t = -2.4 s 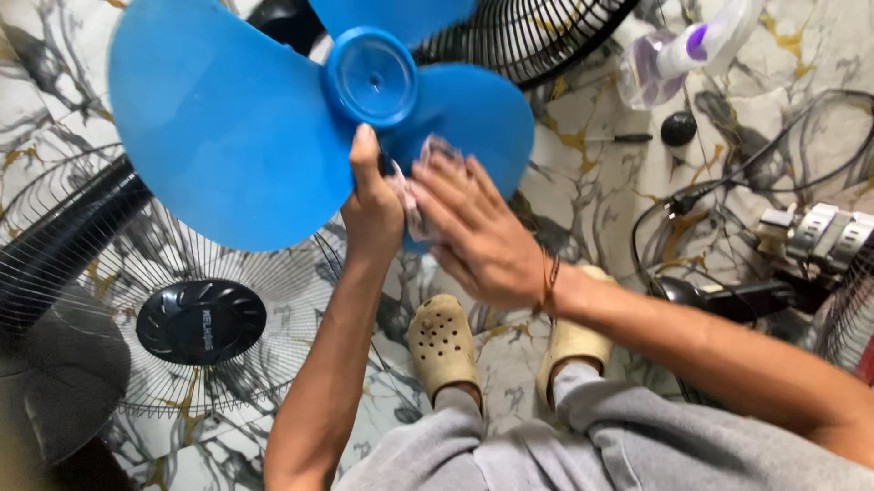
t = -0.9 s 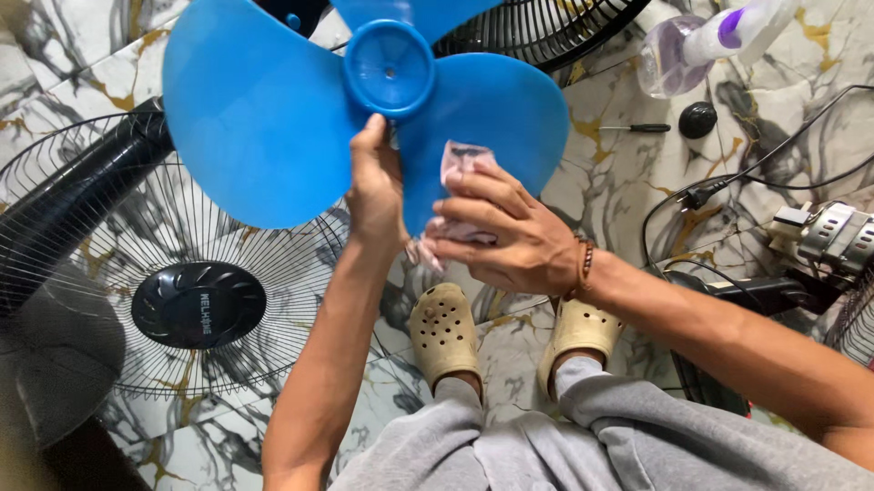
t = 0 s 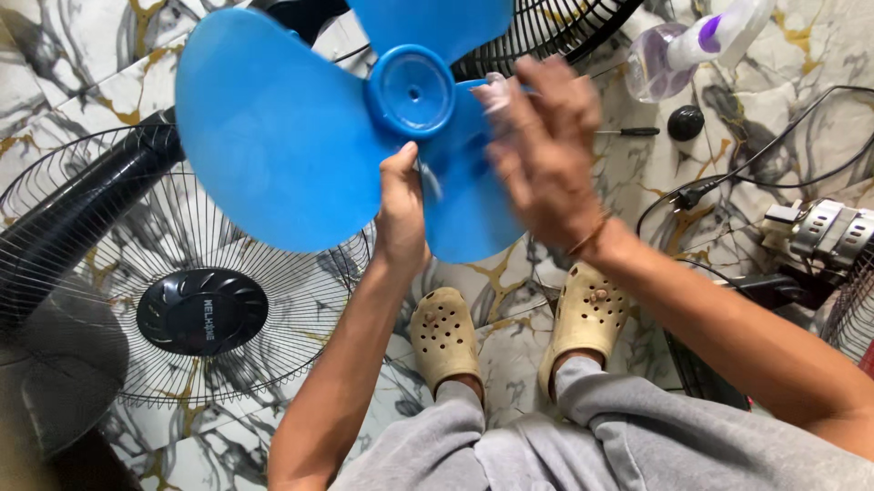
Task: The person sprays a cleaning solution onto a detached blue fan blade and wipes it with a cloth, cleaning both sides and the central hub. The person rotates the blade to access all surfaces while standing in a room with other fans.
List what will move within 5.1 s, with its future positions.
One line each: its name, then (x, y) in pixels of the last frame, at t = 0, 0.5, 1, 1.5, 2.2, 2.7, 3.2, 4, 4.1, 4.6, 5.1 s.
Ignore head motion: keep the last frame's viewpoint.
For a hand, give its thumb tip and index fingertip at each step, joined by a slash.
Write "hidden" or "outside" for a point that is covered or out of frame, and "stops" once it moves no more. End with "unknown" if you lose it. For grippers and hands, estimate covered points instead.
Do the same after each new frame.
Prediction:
blue three-blade fan propeller: (412, 93) (432, 96) (435, 110) (436, 111) (433, 102) (392, 86) (380, 86) (406, 86) (426, 84) (414, 90) (396, 78)
pink cloth: (503, 109) (470, 173) (492, 149) (495, 133) (514, 85) (499, 88) (540, 140) (459, 149) (494, 94) (532, 80) (491, 132)
left hand: (404, 148)/(433, 137) (409, 148)/(432, 158) (408, 146)/(430, 127) (418, 157)/(437, 134) (414, 147)/(434, 122) (371, 140)/(413, 114) (358, 133)/(401, 100) (391, 146)/(429, 130) (408, 149)/(442, 131) (394, 137)/(433, 112) (356, 122)/(402, 102)
right hand: (494, 155)/(489, 109) (470, 178)/(452, 168) (492, 170)/(478, 160) (504, 131)/(498, 112) (519, 128)/(531, 64) (507, 138)/(507, 85) (542, 117)/(558, 87) (475, 185)/(457, 152) (510, 144)/(504, 93) (538, 133)/(512, 98) (503, 170)/(483, 148)

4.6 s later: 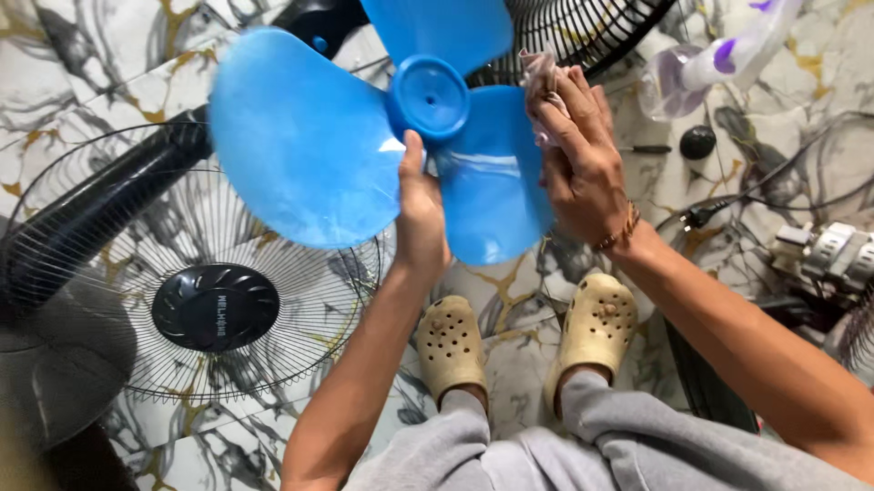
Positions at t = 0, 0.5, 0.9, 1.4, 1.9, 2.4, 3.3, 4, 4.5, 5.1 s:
blue three-blade fan propeller: (429, 98) (413, 86) (419, 89) (441, 90) (409, 86) (482, 152) (513, 155) (584, 123) (547, 110) (533, 139)
pink cloth: (544, 93) (502, 141) (467, 219) (476, 199) (545, 146) hidden hidden (564, 196) stops
clear spray bottle with purple nozzle: (694, 72) (694, 72) (694, 72) (694, 72) (694, 72) (694, 72) (694, 72) (722, 96) (721, 130) (581, 237)
left hand: (409, 143)/(446, 120) (373, 127)/(416, 110) (386, 119)/(411, 107) (400, 166)/(418, 170) (375, 141)/(386, 109) (422, 172)/(444, 150) (492, 197)/(494, 155) (577, 155)/(568, 146) (540, 143)/(531, 138) (525, 167)/(511, 168)
right hand: (547, 144)/(523, 110) (512, 179)/(494, 156) (467, 266)/(439, 243) (459, 250)/(435, 210) (562, 177)/(551, 156) (512, 220)/(496, 203) (532, 166)/(548, 119) (677, 111)/(760, 69) (703, 122)/(725, 70) (555, 249)/(543, 216)

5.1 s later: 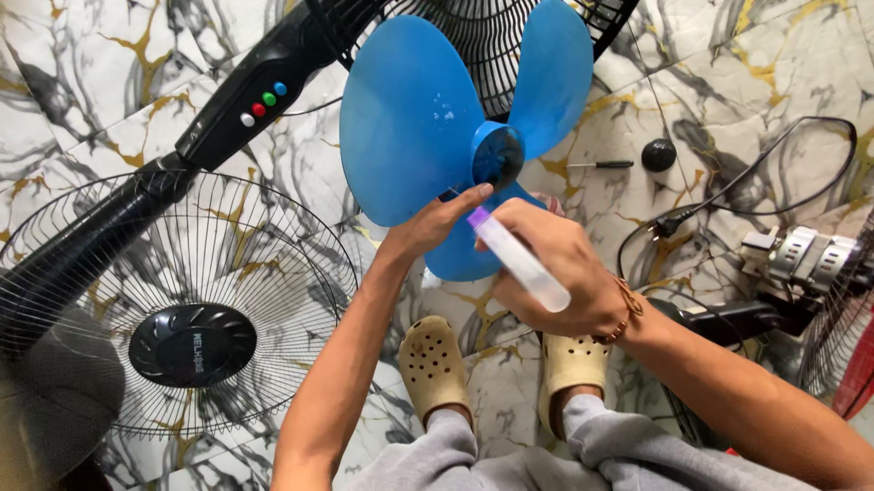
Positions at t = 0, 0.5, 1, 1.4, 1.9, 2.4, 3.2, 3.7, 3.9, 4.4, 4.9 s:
blue three-blade fan propeller: (496, 157) (441, 151) (427, 130) (433, 130) (457, 148) (380, 93) (431, 102) (431, 100) (405, 104) (397, 124) (388, 125)
pink cloth: (549, 206) (549, 206) (549, 206) (549, 206) (549, 206) (549, 206) (549, 206) (549, 206) (520, 215) (458, 138) (469, 108)
clear spray bottle with purple nozzle: (522, 266) (557, 227) (511, 254) (507, 237) (515, 241) (496, 253) (649, 118) (620, 82) stops
left hand: (489, 185)/(478, 185) (430, 184)/(433, 176) (419, 166)/(426, 152) (426, 167)/(417, 170) (439, 177)/(446, 178) (387, 129)/(386, 112) (424, 137)/(433, 132) (429, 138)/(429, 130) (406, 140)/(411, 134) (399, 160)/(401, 142) (381, 159)/(384, 138)
right hand: (510, 272)/(494, 242) (533, 205)/(537, 189) (503, 258)/(493, 232) (499, 242)/(491, 214) (486, 230)/(491, 210) (486, 264)/(484, 236) (651, 102)/(667, 75) (580, 133)/(636, 114) (510, 242)/(521, 196) (473, 163)/(454, 125) (488, 135)/(490, 84)

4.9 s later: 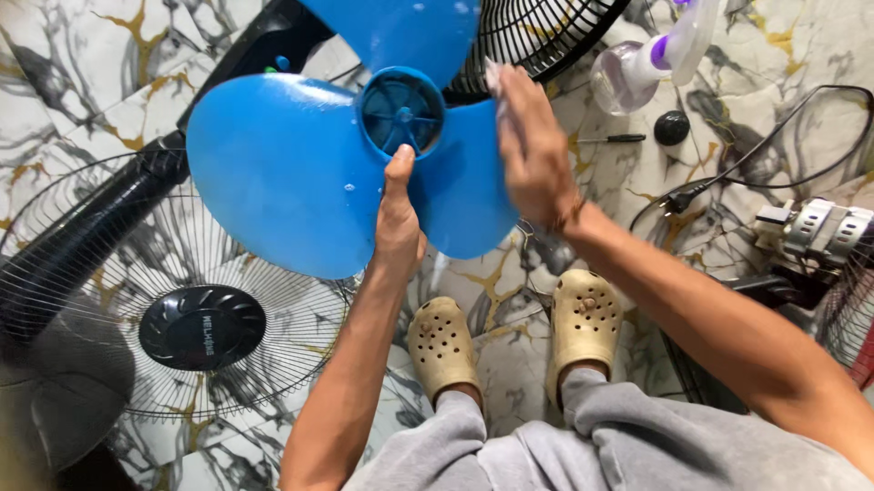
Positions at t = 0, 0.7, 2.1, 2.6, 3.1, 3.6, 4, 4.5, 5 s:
blue three-blade fan propeller: (403, 115) (402, 97) (383, 110) (396, 95) (409, 99) (377, 88) (415, 115) (426, 118) (428, 123)
pink cloth: (497, 90) (508, 68) (443, 170) (426, 164) (423, 188) (434, 148) (521, 153) (536, 145) (487, 127)
left hand: (396, 149)/(399, 128) (398, 146)/(391, 116) (383, 148)/(417, 145) (356, 142)/(429, 136) (346, 134)/(407, 118) (348, 135)/(385, 115) (382, 156)/(417, 121) (390, 164)/(431, 139) (393, 159)/(418, 149)
right hand: (505, 123)/(508, 69) (505, 102)/(506, 50) (430, 225)/(413, 188) (432, 233)/(409, 197) (458, 259)/(413, 235) (446, 219)/(417, 184) (517, 104)/(520, 67) (533, 98)/(530, 81) (486, 178)/(478, 155)

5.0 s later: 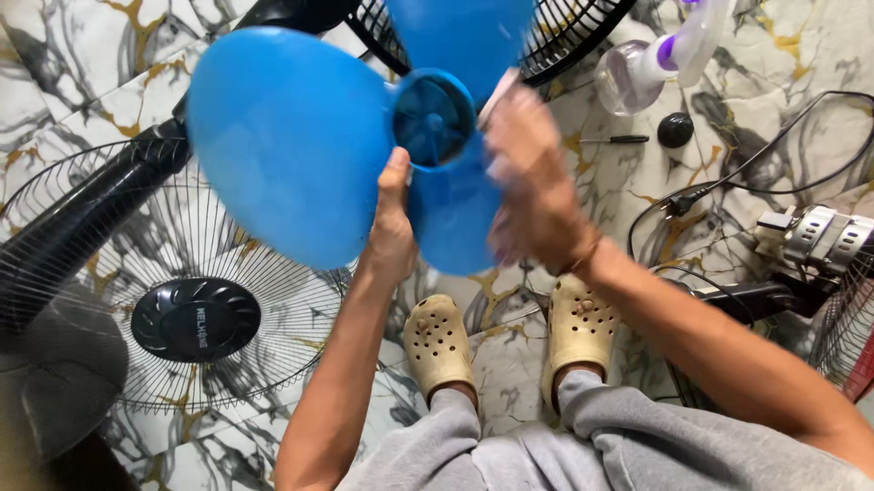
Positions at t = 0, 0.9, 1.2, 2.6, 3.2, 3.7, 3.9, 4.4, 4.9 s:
blue three-blade fan propeller: (433, 120) (475, 194) (484, 211) (481, 248) (499, 227) (485, 217) (455, 227) (454, 226) (462, 222)
pink cloth: (500, 130) (545, 54) (544, 19) (536, 93) (466, 89) (510, 81) (488, 123) (462, 125) (506, 136)
left hand: (397, 156)/(422, 147) (445, 211)/(439, 193) (442, 226)/(437, 196) (468, 239)/(457, 221) (475, 228)/(472, 207) (456, 221)/(449, 202) (431, 219)/(436, 204) (428, 211)/(427, 192) (440, 210)/(443, 196)
right hand: (491, 178)/(485, 156) (486, 134)/(464, 106) (554, 57)/(542, 9) (527, 47)/(531, 50) (469, 136)/(436, 94) (524, 93)/(492, 42) (514, 189)/(464, 168) (487, 200)/(429, 151) (506, 117)/(537, 53)

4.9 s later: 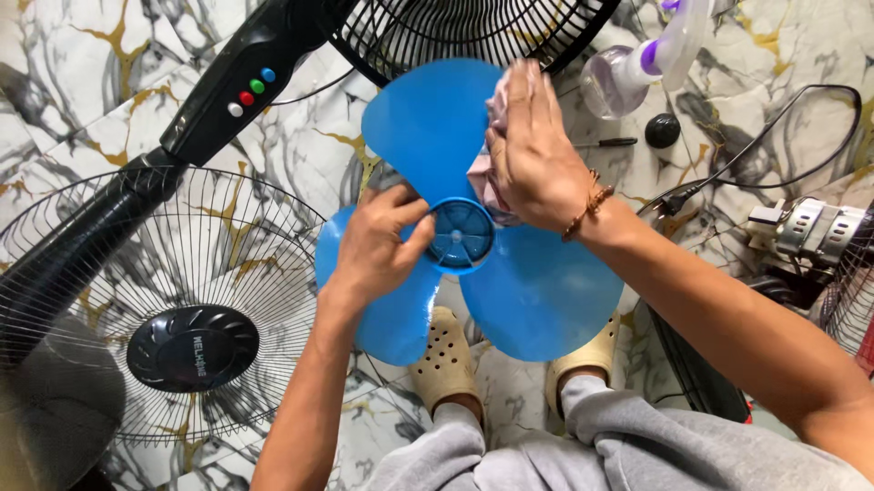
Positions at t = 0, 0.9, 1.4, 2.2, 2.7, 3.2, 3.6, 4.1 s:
blue three-blade fan propeller: (457, 235) (477, 247) (417, 164) (420, 146) (398, 163) (374, 159) (373, 141) (352, 135)
pink cloth: (497, 147) (516, 136) (468, 140) (487, 125) (463, 123) (454, 122) (435, 203) (440, 217)
left hand: (434, 223)/(438, 210) (453, 235)/(445, 228) (403, 183)/(390, 177) (416, 236)/(400, 184) (394, 201)/(387, 180) (382, 201)/(359, 180) (375, 180)/(361, 175) (361, 174)/(349, 140)
right hand: (496, 129)/(522, 66) (519, 87)/(513, 37) (483, 140)/(455, 100) (465, 117)/(467, 103) (457, 114)/(457, 96) (457, 178)/(448, 126) (430, 251)/(407, 217) (430, 263)/(419, 223)

